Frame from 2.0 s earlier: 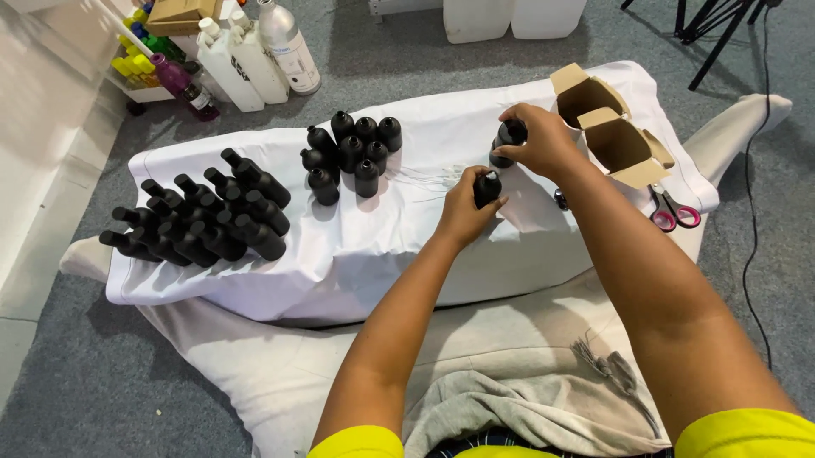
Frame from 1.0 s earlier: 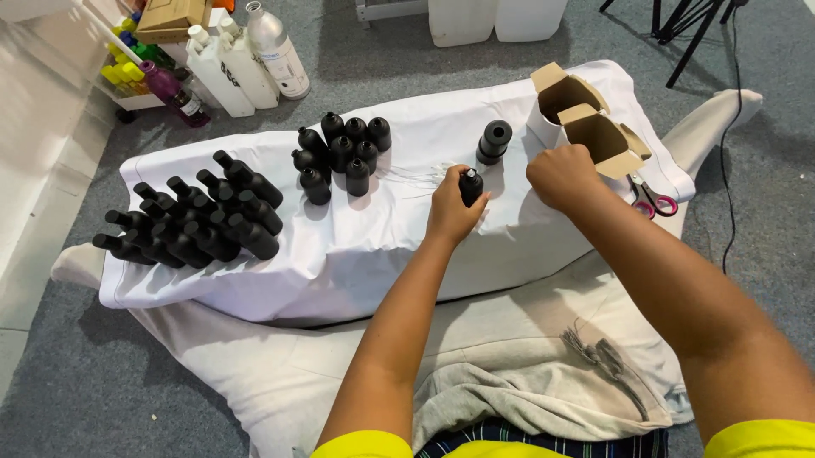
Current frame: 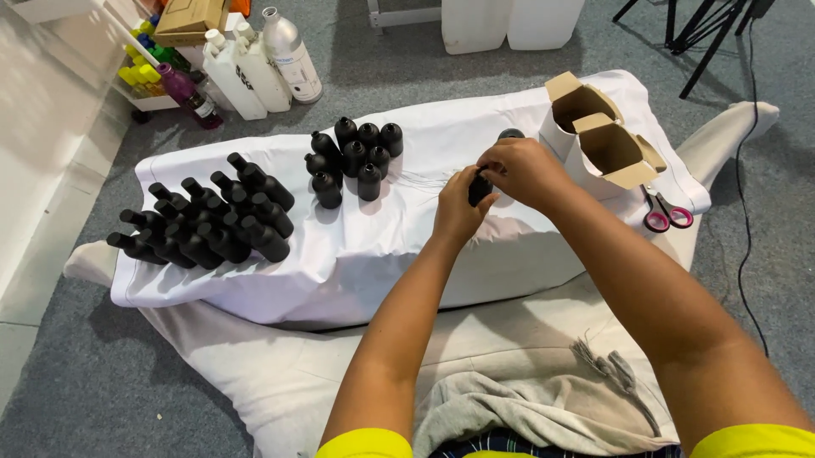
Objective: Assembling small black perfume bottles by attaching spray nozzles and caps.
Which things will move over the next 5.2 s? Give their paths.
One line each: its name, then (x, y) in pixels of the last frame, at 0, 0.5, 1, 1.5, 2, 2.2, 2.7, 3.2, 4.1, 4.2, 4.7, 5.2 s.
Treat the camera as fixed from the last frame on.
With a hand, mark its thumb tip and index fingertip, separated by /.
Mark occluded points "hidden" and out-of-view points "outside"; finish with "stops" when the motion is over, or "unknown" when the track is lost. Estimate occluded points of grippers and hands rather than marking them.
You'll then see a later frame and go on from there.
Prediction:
black cylindrical pressing tool: (509, 136) (509, 136) hidden hidden hidden hidden hidden hidden (522, 154) (522, 154) (527, 148) (527, 148)
right hand: (490, 171)/(484, 162) (485, 170)/(483, 165) (483, 173)/(483, 172) (484, 174)/(483, 172) (482, 177)/(484, 173) (483, 176)/(485, 174) (484, 178)/(485, 176) (483, 176)/(484, 173) (529, 151)/(523, 130) (525, 157)/(521, 126) (592, 169)/(593, 161) (600, 169)/(605, 182)

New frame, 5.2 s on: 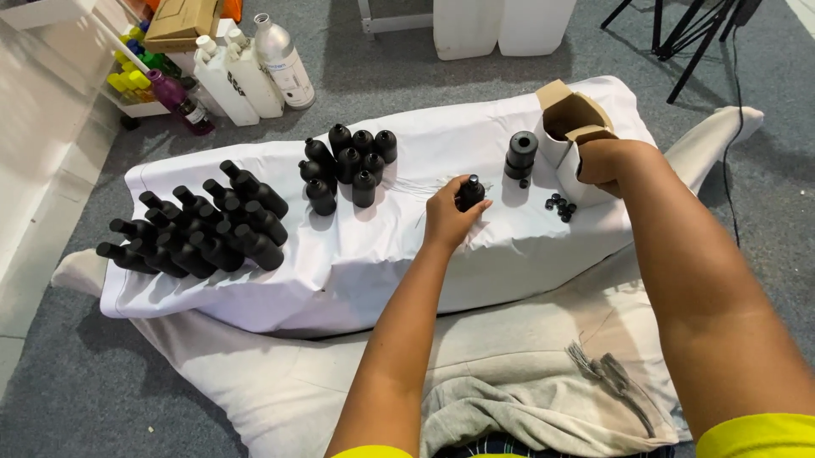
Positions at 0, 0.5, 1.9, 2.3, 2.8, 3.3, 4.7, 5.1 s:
black bottle cap: hidden hidden (594, 130) (607, 96) (645, 66) hidden hidden hidden
right hand: (593, 172)/(599, 185) (585, 171)/(588, 172) (587, 138)/(591, 130) (614, 75)/(596, 87) (669, 47)/(641, 53) (562, 153)/(573, 164) (593, 176)/(590, 184) (596, 169)/(588, 167)

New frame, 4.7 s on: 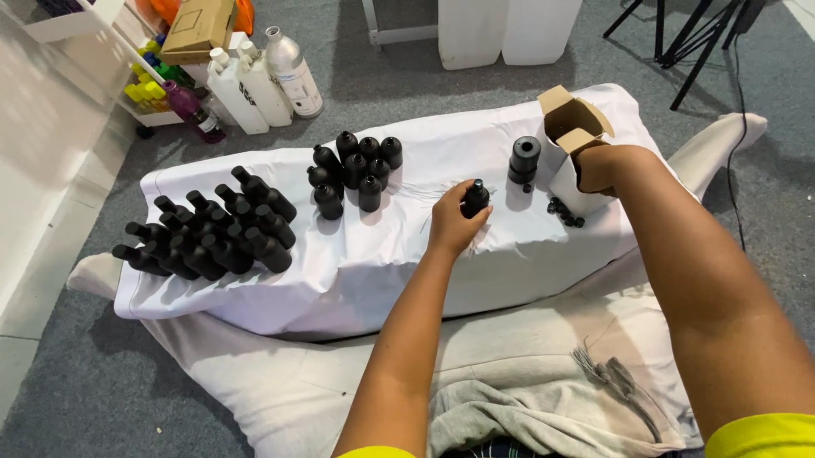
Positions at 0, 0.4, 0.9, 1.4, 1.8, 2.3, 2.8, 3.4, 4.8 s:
small black perfume bottle: (475, 198) (475, 199) (475, 199) (475, 200) (475, 199) (473, 199) (471, 191) (457, 192) (450, 187)
small black nozzle collar: (478, 186) (478, 186) (478, 187) (479, 186) (478, 187) (477, 187) (473, 176) (461, 178) hidden
black bottle cap: hidden hidden hidden hidden hidden (658, 54) (606, 75) (470, 158) (472, 165)
left hand: (489, 208)/(475, 182) (489, 208)/(474, 183) (489, 209)/(474, 182) (490, 208)/(475, 183) (489, 209)/(476, 183) (487, 209)/(473, 182) (488, 197)/(477, 174) (468, 198)/(460, 168) (433, 162)/(451, 172)
right hand: (596, 182)/(593, 190) (598, 175)/(591, 173) (595, 172)/(590, 175) (590, 176)/(595, 183) (593, 166)/(595, 166) (673, 51)/(643, 66) (615, 74)/(597, 90) (471, 170)/(480, 151) (487, 168)/(481, 158)

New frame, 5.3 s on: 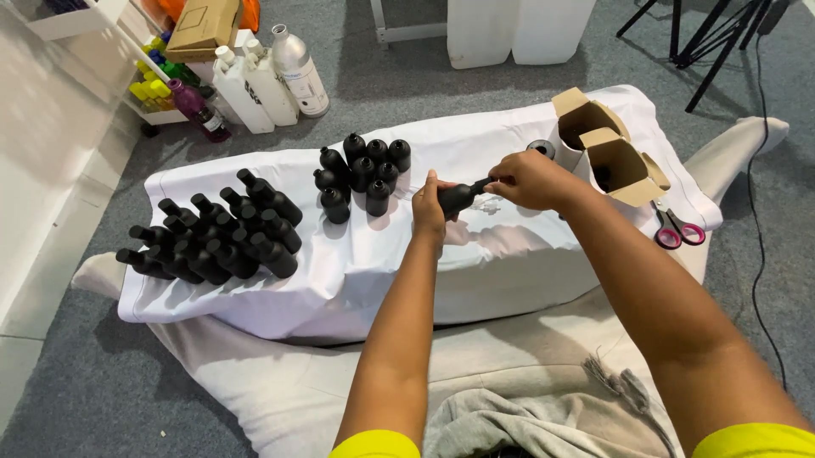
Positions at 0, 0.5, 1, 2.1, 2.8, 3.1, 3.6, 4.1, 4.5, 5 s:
small black perfume bottle: (456, 198) (459, 201) (454, 195) (448, 195) (468, 206) (465, 205) (465, 199) (438, 166) (432, 175) (475, 204)
black bottle cap: (484, 184) (485, 191) (482, 178) (470, 183) (487, 169) (476, 161) (457, 148) (438, 135) (433, 147) (491, 171)
left hand: (434, 172)/(457, 187) (441, 174)/(461, 189) (434, 171)/(457, 183) (426, 176)/(447, 184) (475, 187)/(484, 197) (480, 197)/(478, 203) (490, 207)/(483, 201) (460, 158)/(451, 151) (456, 169)/(446, 165) (490, 195)/(500, 200)
right hand: (491, 188)/(490, 180) (484, 178)/(498, 201) (478, 189)/(472, 171) (464, 176)/(469, 188) (467, 167)/(492, 174) (461, 165)/(471, 185) (469, 165)/(482, 181) (475, 181)/(466, 173) (448, 195)/(455, 191) (521, 82)/(493, 133)

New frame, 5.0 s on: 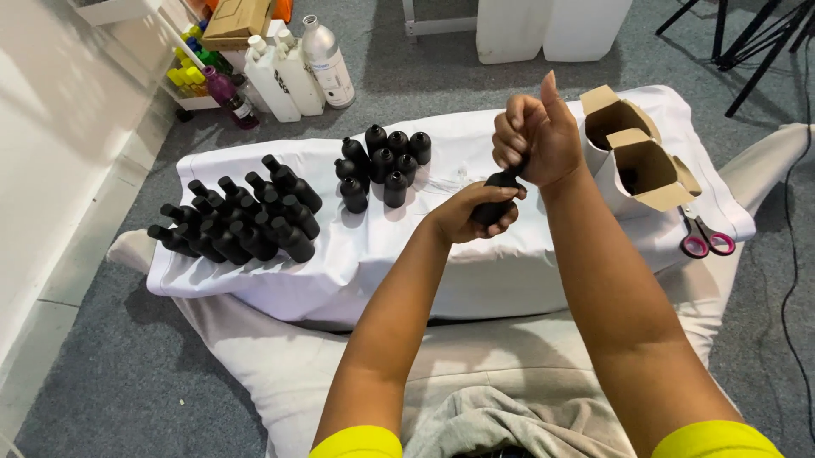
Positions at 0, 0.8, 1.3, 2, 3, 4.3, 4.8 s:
small black perfume bottle: (495, 200) (480, 191) (485, 171) (480, 173) (473, 174) (472, 166) (462, 163)
black bottle cap: (514, 167) (501, 174) hidden hidden hidden hidden (491, 150)
left hand: (512, 191)/(522, 197) (495, 215)/(491, 192) (486, 195)/(500, 162) (474, 136)/(494, 171) (472, 145)/(475, 168) (463, 145)/(465, 157) (450, 141)/(457, 157)
right hand: (550, 77)/(519, 128) (497, 136)/(489, 155) (503, 141)/(511, 173) (500, 154)/(522, 171) (487, 155)/(510, 173) (505, 145)/(508, 180) (530, 124)/(513, 159)

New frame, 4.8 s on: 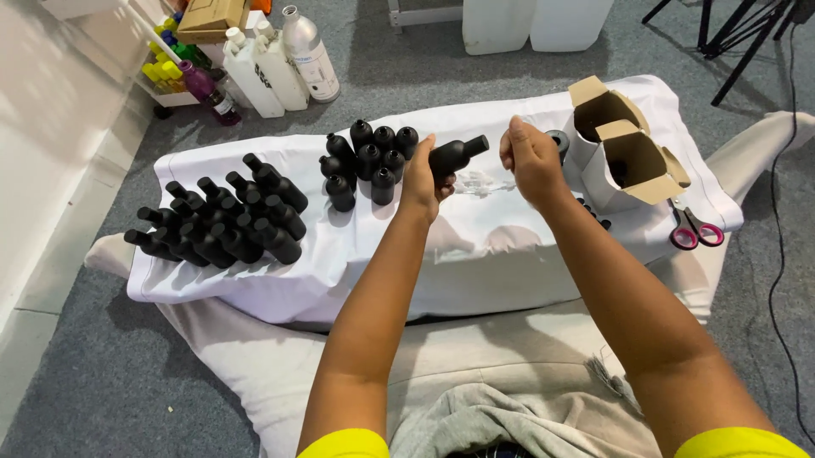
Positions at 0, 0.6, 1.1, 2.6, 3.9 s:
small black perfume bottle: (447, 159) (458, 168) (465, 173) (456, 184) (472, 199)
black bottle cap: (476, 145) (486, 157) (498, 166) hidden hidden
left hand: (434, 137)/(442, 153) (446, 138)/(460, 170) (456, 147)/(464, 178) (445, 137)/(470, 176) (486, 223)/(490, 211)
right hand: (515, 118)/(499, 155) (487, 145)/(488, 148) (478, 147)/(509, 172) (480, 158)/(502, 180) (477, 170)/(499, 192)

